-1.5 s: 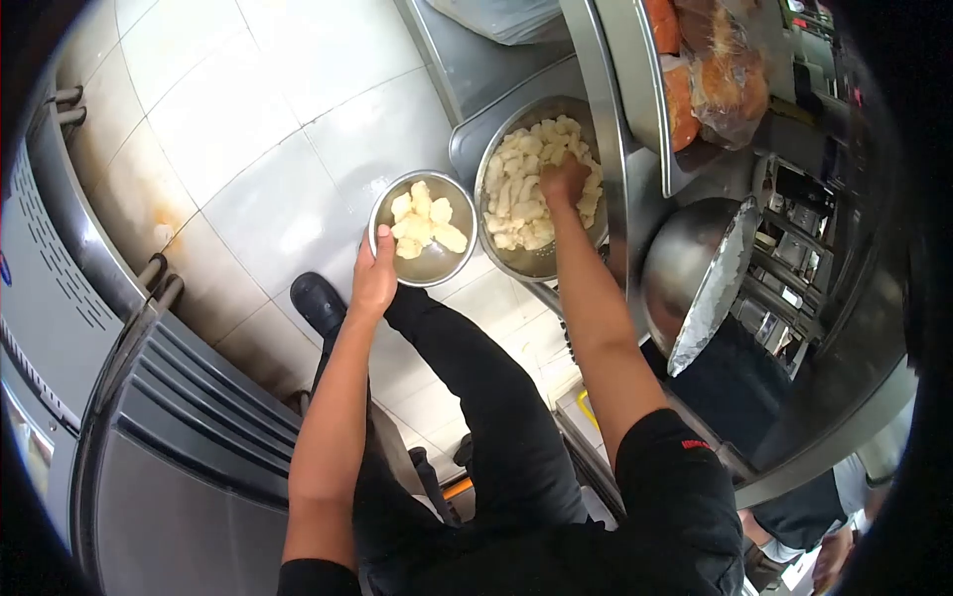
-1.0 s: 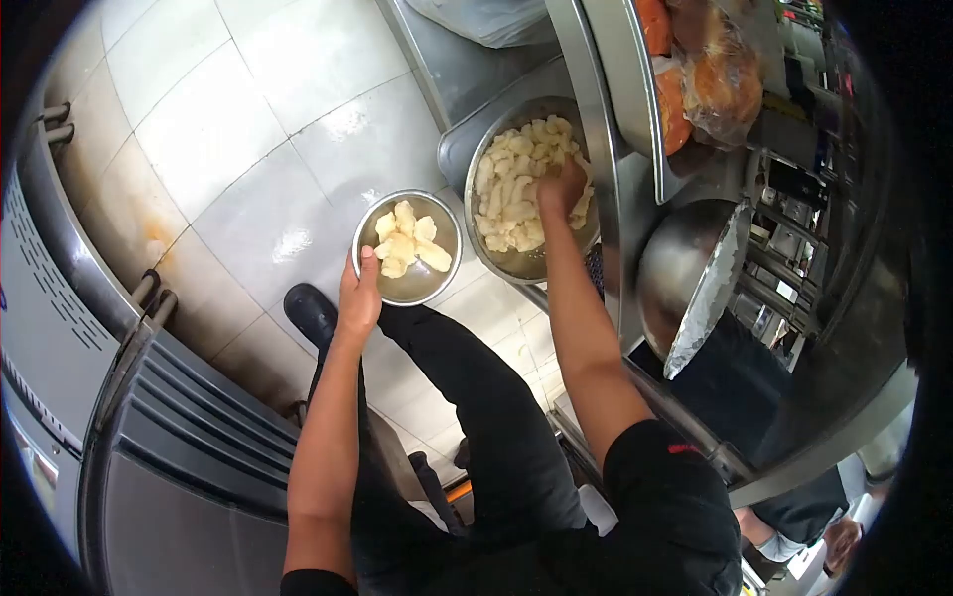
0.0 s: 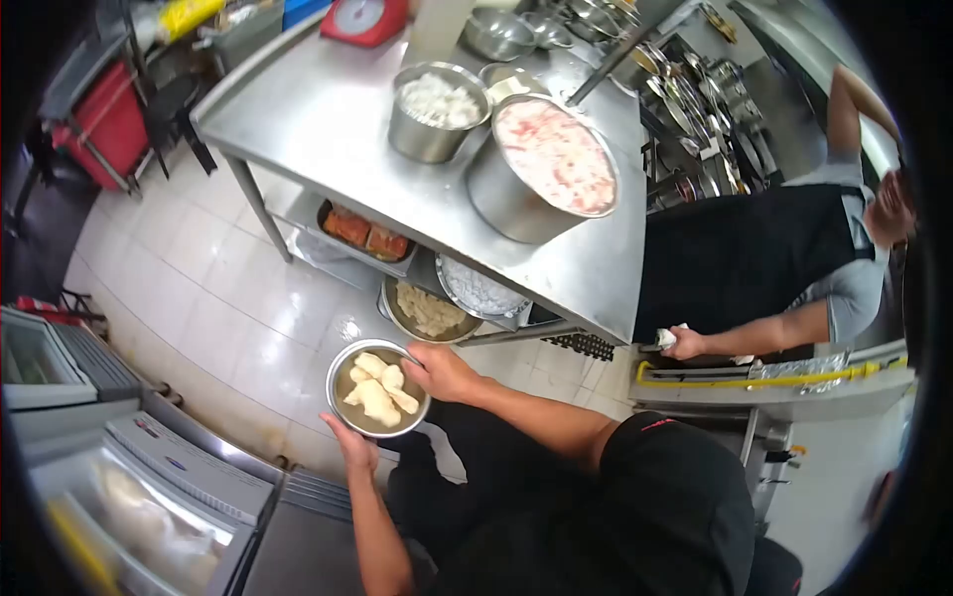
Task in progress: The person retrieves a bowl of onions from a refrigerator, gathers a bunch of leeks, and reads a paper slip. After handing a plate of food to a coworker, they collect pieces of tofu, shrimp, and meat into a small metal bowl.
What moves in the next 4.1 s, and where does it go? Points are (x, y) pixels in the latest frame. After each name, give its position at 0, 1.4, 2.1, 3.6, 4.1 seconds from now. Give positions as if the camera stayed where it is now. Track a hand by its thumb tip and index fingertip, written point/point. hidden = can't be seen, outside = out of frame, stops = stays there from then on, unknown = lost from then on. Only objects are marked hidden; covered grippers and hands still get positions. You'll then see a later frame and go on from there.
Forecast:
small metal bowl of yellow tofu pieces: (378, 387) (593, 138) stops
small steel mixing bowl: hidden (437, 262) (384, 332) (352, 112) (337, 94)
handful of raw shrimp: hidden hidden hidden (417, 37) (322, 62)
left hand: (325, 408)/(351, 385) (405, 205)/(414, 206) (408, 288)/(414, 301) (323, 88)/(332, 96) (310, 77)/(325, 82)
right hand: (408, 360)/(419, 359) (695, 188)/(697, 185) (533, 360)/(527, 364) (432, 25)/(428, 25) (341, 55)/(351, 57)

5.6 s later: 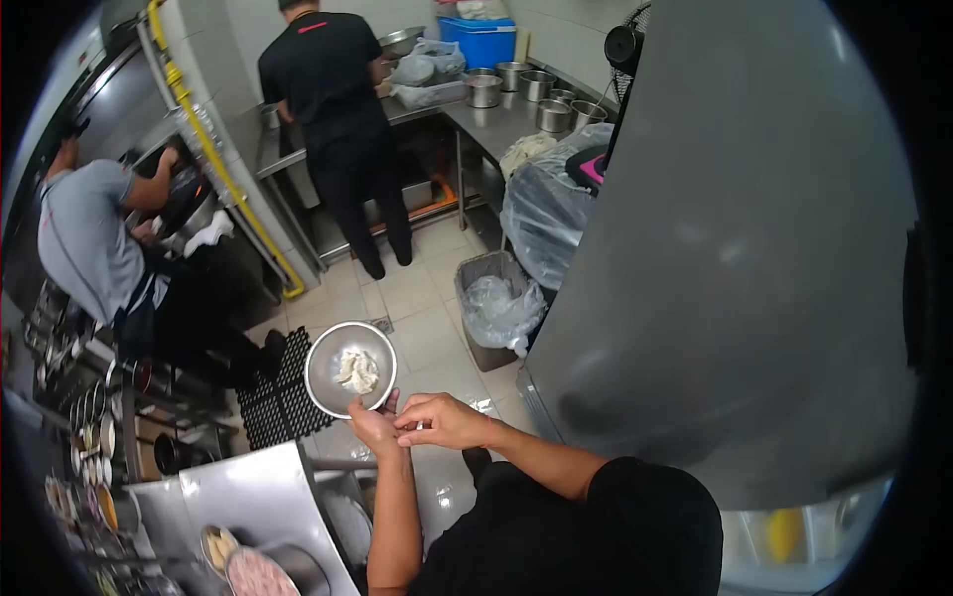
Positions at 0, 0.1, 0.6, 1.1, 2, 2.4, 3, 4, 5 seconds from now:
small steel mixing bowl: (350, 370) (358, 328) (391, 259) (396, 171) (478, 114) (509, 110) (505, 107) (447, 115) (454, 75)
handful of raw shrimp: (356, 371) (363, 330) (394, 262) (398, 171) (478, 114) (508, 111) (508, 106) hidden hidden
white tofu slices: hidden hidden hidden hidden hidden (543, 88) (501, 111) (445, 116) (455, 79)
left hand: (354, 391)/(361, 380) (358, 352)/(364, 344) (373, 263)/(385, 268) (381, 163)/(387, 169) (466, 104)/(466, 112) (498, 101)/(498, 108) (492, 101)/(496, 105) (433, 107)/(433, 113) (444, 69)/(447, 76)
right hand: (405, 436)/(397, 423) (408, 381)/(404, 374) (455, 223)/(458, 219) (493, 117)/(499, 113) (553, 123)/(554, 122) (541, 85)/(544, 91) (519, 81)/(522, 85) (480, 91)/(476, 91) (479, 64)/(480, 65)

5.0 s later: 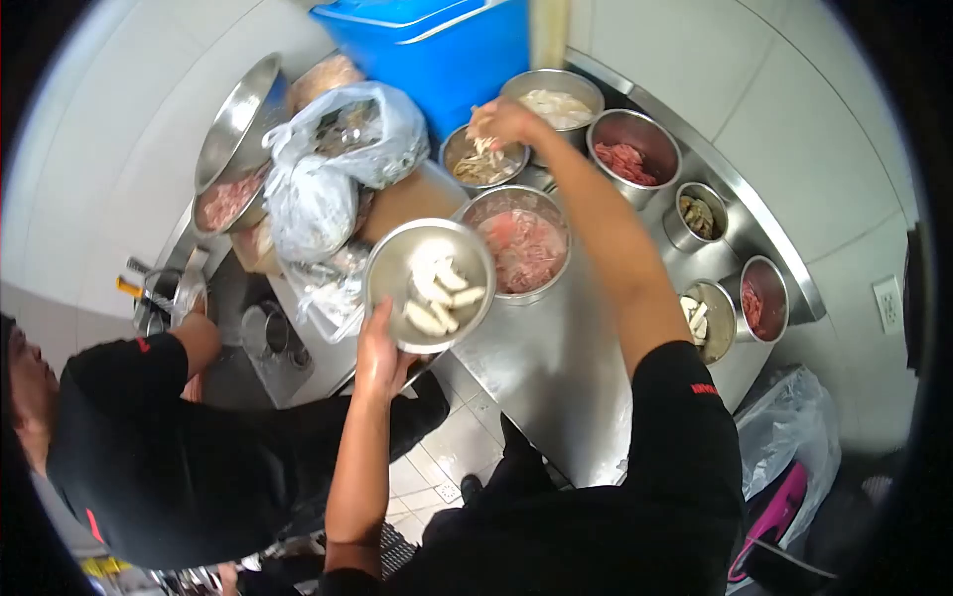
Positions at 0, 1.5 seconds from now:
small steel mixing bowl: (429, 285) (444, 262)
white tofu slices: (438, 305) (462, 279)
handful of shredded meat: (485, 143) (438, 262)
left hand: (388, 294)/(405, 286) (414, 260)/(434, 254)
right hand: (468, 130)/(468, 126) (495, 137)/(489, 128)

